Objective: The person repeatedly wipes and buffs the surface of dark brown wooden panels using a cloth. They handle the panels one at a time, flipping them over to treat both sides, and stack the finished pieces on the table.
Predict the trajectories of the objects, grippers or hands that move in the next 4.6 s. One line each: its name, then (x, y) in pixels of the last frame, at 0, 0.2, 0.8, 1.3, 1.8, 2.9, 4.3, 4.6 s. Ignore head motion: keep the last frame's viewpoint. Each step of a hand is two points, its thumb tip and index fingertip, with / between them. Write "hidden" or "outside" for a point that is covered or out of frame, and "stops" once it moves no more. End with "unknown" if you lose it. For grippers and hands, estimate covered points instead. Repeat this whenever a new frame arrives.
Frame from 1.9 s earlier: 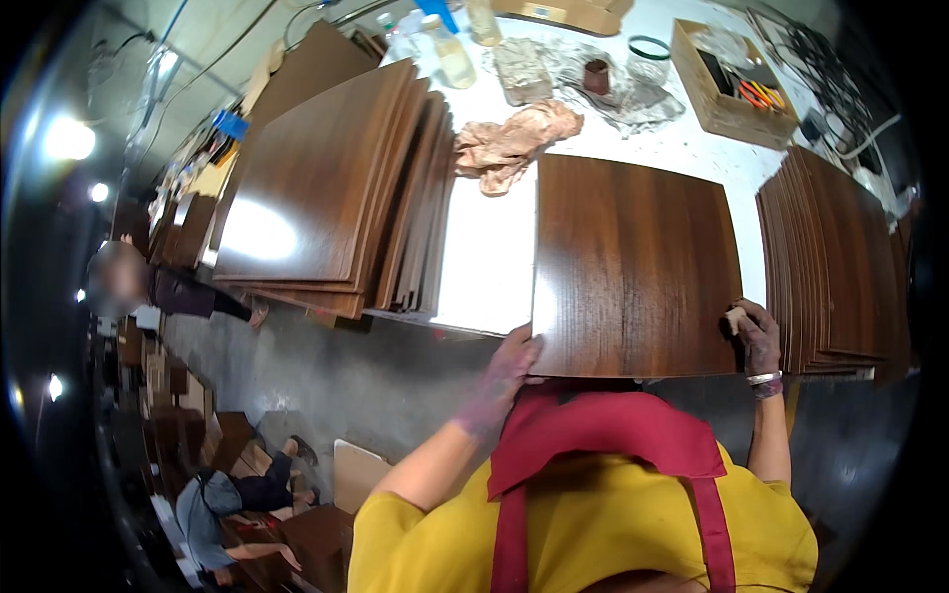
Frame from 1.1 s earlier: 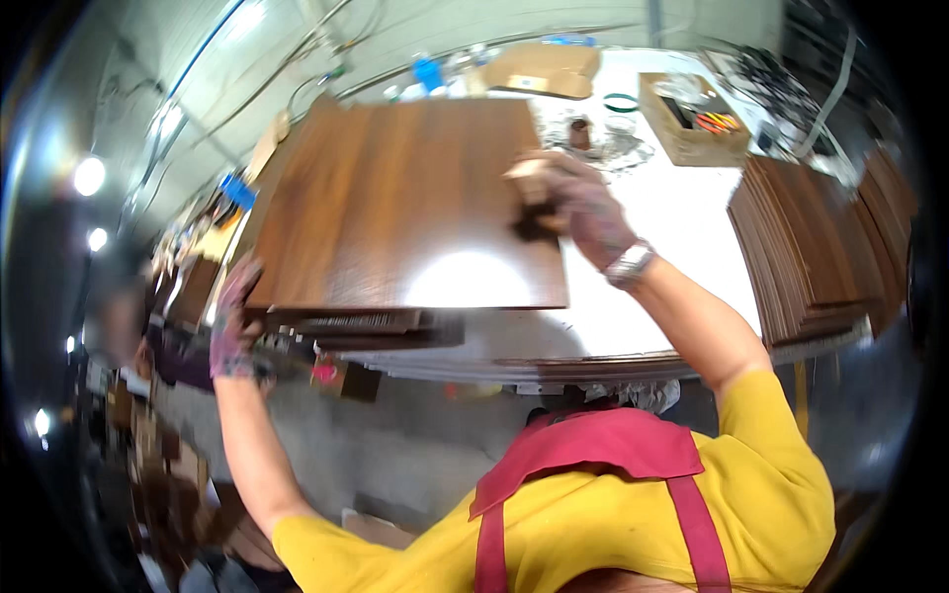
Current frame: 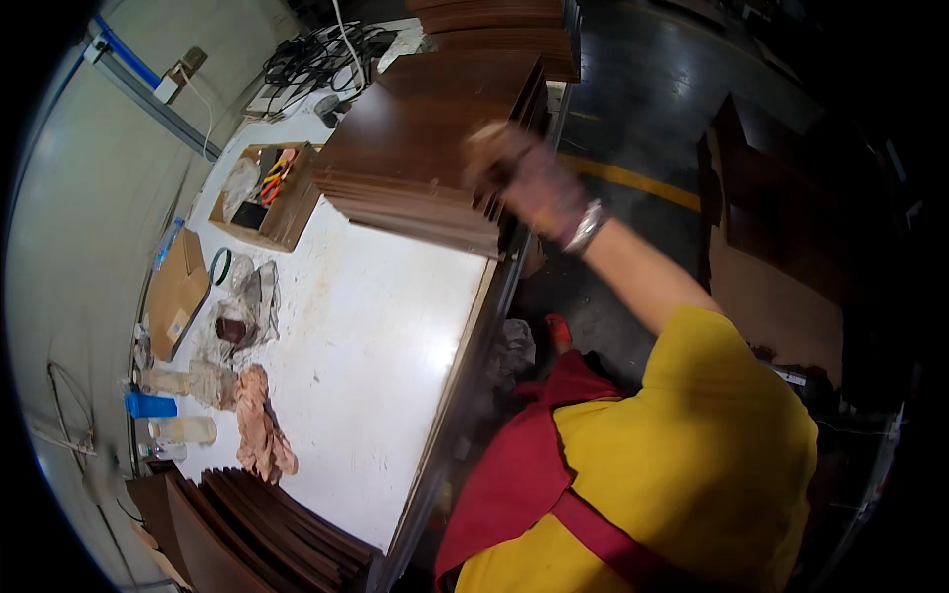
dark brown wooden panel: (430, 122) (430, 122) (429, 159) (426, 168) (387, 230) (325, 297) (344, 299) (344, 299)
stack of dark brown wooden panels: (430, 145) (430, 145) (438, 171) (433, 181) (395, 245) (339, 308) (359, 312) (359, 312)
peach cloth: (261, 427) (261, 427) (261, 427) (261, 427) (261, 427) (261, 427) (264, 432) (374, 322)
small stained sanding sponge: (486, 148) (587, 79) hidden hidden hidden (383, 174) stops
left hand: outside (285, 435)/(279, 412) (330, 240)/(329, 238) (317, 255)/(322, 253) (288, 324)/(293, 321) (235, 360)/(231, 361) (245, 423)/(241, 420) (362, 310)/(340, 296)
right hand: (517, 157)/(492, 148) (591, 73)/(585, 72) (534, 92)/(522, 101) (528, 98)/(517, 107) (484, 154)/(482, 156) (392, 150)/(405, 169) (410, 153)/(389, 161) (406, 151)/(381, 161)

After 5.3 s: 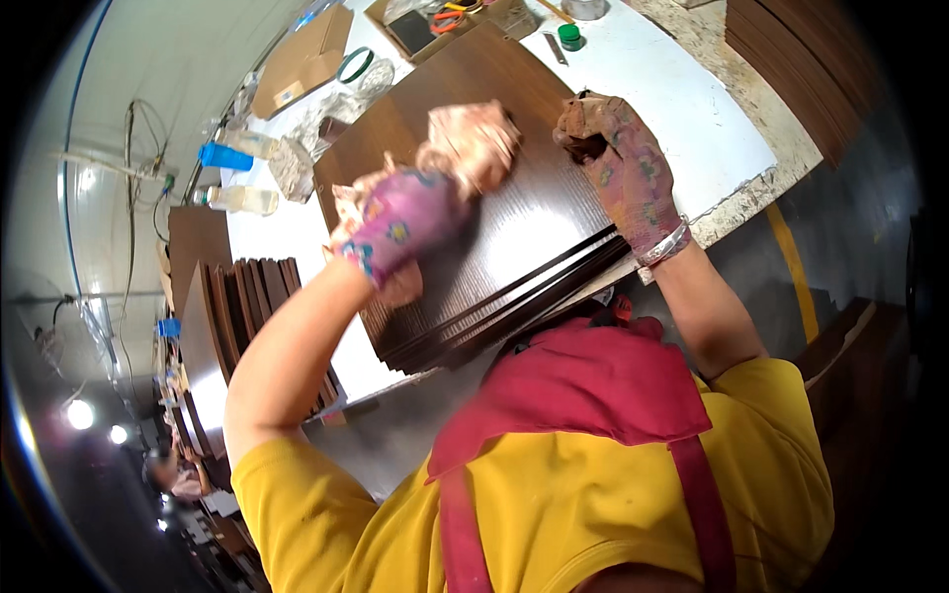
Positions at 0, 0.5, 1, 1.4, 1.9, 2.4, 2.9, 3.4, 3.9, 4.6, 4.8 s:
peach cloth: (423, 185) (412, 200) (424, 209) (433, 239) (332, 237) (320, 258) (385, 225) (345, 233) (341, 295) (401, 130) (432, 95)
small stained sanding sponge: (581, 122) (568, 128) (567, 133) (567, 134) (564, 134) (563, 136) (571, 131) (570, 135) (570, 142) (580, 130) (587, 129)
left hand: (466, 208)/(438, 202) (460, 250)/(455, 232) (433, 237)/(431, 210) (418, 239)/(422, 226) (360, 256)/(360, 243) (347, 275)/(343, 265) (397, 259)/(397, 243) (386, 266)/(385, 257) (360, 303)/(352, 291) (458, 106)/(458, 103) (473, 79)/(480, 69)
right hand: (628, 130)/(591, 97) (599, 128)/(572, 99) (594, 119)/(566, 105) (600, 118)/(565, 110) (592, 116)/(561, 111) (590, 110)/(564, 113) (600, 112)/(571, 110) (597, 115)/(567, 107) (589, 122)/(565, 114) (606, 115)/(577, 115) (617, 115)/(586, 110)

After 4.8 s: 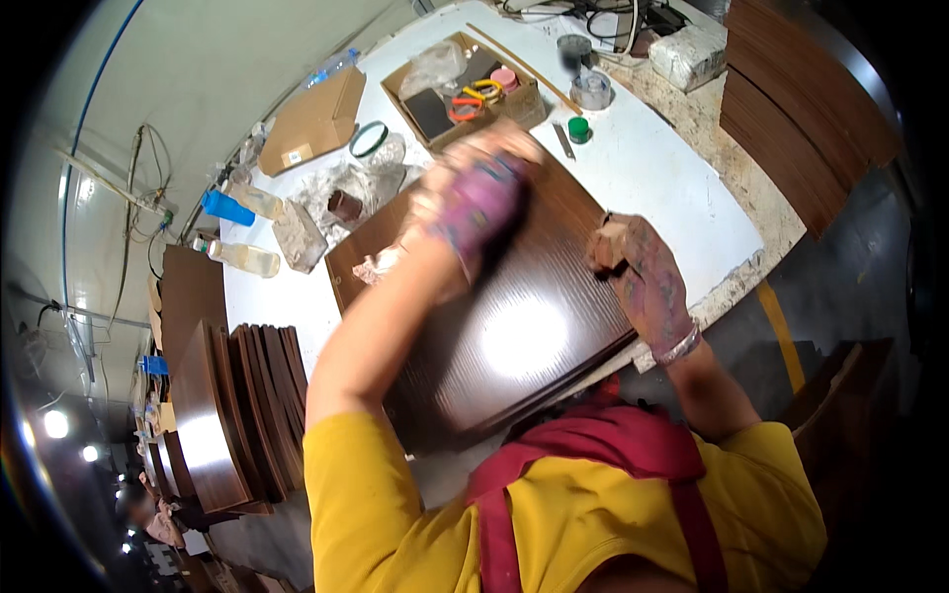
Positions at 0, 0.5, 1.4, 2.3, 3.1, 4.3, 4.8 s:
dark brown wooden panel: (482, 282) (482, 282) (481, 290) (488, 289) (470, 301) (486, 288) (486, 288)
peach cloth: (452, 185) (410, 186) (328, 313) stops
small stained sanding sponge: (608, 248) (622, 235) (613, 225) (336, 238) (405, 173) (518, 117) (605, 200)
left hand: (494, 174)/(499, 163) (475, 149)/(482, 146) (336, 284)/(319, 263) (430, 306)/(414, 263) (424, 303)/(403, 263) (405, 307)/(385, 268) (399, 302)/(384, 266)
right hand: (637, 238)/(607, 227) (654, 222)/(627, 219) (639, 215)/(603, 209) (333, 242)/(338, 226) (409, 178)/(406, 171) (517, 119)/(516, 117) (603, 206)/(601, 197)

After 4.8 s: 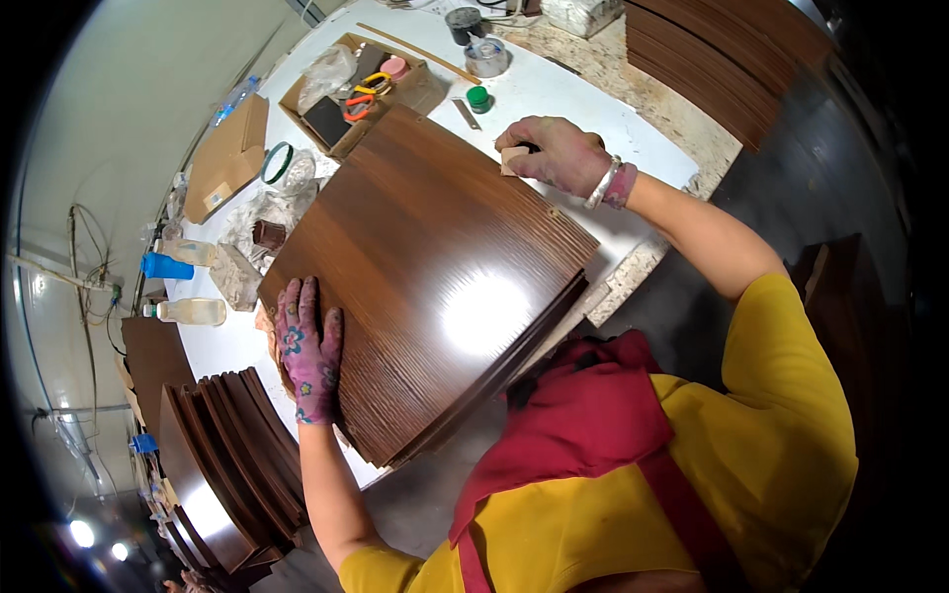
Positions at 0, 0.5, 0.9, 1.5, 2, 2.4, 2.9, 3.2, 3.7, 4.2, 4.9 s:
dark brown wooden panel: (427, 279) (427, 279) (427, 279) (427, 279) (427, 279) (427, 279) (406, 262) (405, 267) (417, 293) (424, 291) (421, 260)
small stained sanding sponge: (513, 159) (649, 252) (611, 253) (540, 335) (394, 458) (394, 405) hidden hidden hidden (249, 259) (460, 296)
left hand: (333, 313)/(310, 282) (337, 315)/(315, 283) (345, 326)/(323, 292) (346, 322)/(322, 289) (352, 313)/(327, 281) (451, 379)/(433, 349) (509, 374)/(475, 329) (508, 371)/(465, 322) (512, 368)/(468, 318) (511, 366)/(472, 316) (302, 237)/(280, 229)
right hand: (511, 165)/(510, 157) (638, 257)/(632, 231) (606, 255)/(613, 231) (534, 335)/(542, 318) (403, 468)/(398, 461) (394, 418)/(373, 382) (373, 443)/(370, 455) (376, 450)/(371, 458) (285, 335)/(279, 342) (252, 253)/(238, 254) (463, 306)/(451, 277)

